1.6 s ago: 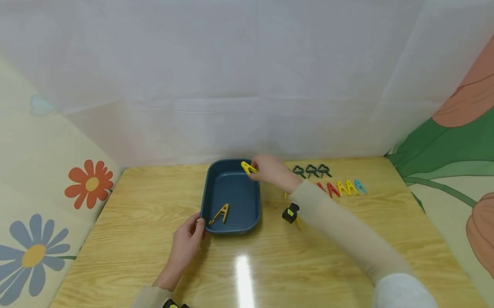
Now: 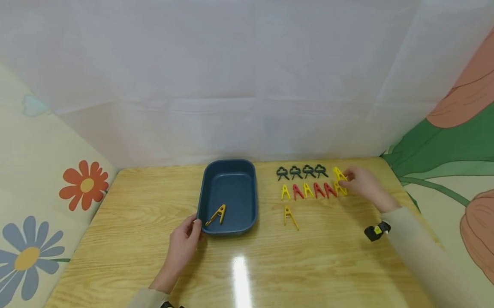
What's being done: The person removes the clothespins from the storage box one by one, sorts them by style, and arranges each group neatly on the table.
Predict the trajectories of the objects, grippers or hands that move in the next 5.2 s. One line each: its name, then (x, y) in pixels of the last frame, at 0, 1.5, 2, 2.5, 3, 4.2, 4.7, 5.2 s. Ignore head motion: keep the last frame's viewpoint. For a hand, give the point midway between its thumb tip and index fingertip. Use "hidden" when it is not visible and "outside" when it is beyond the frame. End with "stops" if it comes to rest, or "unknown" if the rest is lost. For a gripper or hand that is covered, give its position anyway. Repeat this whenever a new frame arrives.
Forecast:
small bright yellow clothespin: (340, 175) (365, 185) (365, 185) hidden hidden (365, 187) stops
right hand: (324, 178) (351, 188) (352, 184) (332, 173) (299, 167) (212, 184) (201, 211) (202, 216)

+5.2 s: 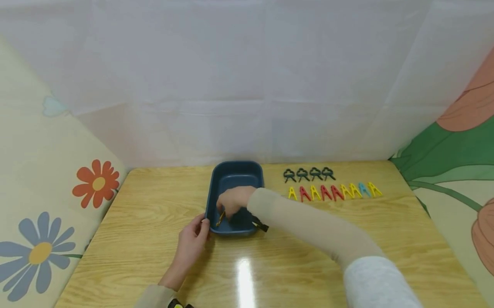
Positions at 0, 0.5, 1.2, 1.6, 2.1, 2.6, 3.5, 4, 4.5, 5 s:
long golden yellow clothespin: (222, 216) (229, 207) (232, 209) (235, 207) (232, 205) (230, 204) (230, 200) (230, 201) (230, 192) (244, 183)
right hand: (211, 216) (212, 202) (215, 202) (215, 202) (214, 203) (219, 201) (216, 194) (216, 195) (220, 191) (233, 187)

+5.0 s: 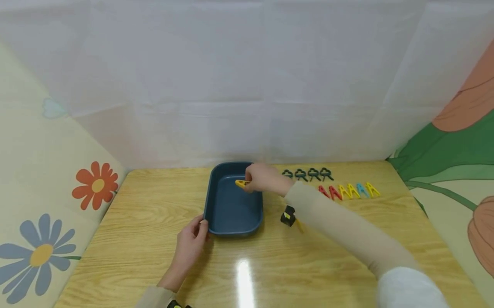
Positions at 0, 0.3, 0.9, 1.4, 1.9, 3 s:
long golden yellow clothespin: (243, 184) (260, 184) (293, 191) (308, 202) (310, 212) (308, 213)
right hand: (232, 188) (247, 188) (277, 193) (293, 204) (294, 214) (291, 214)

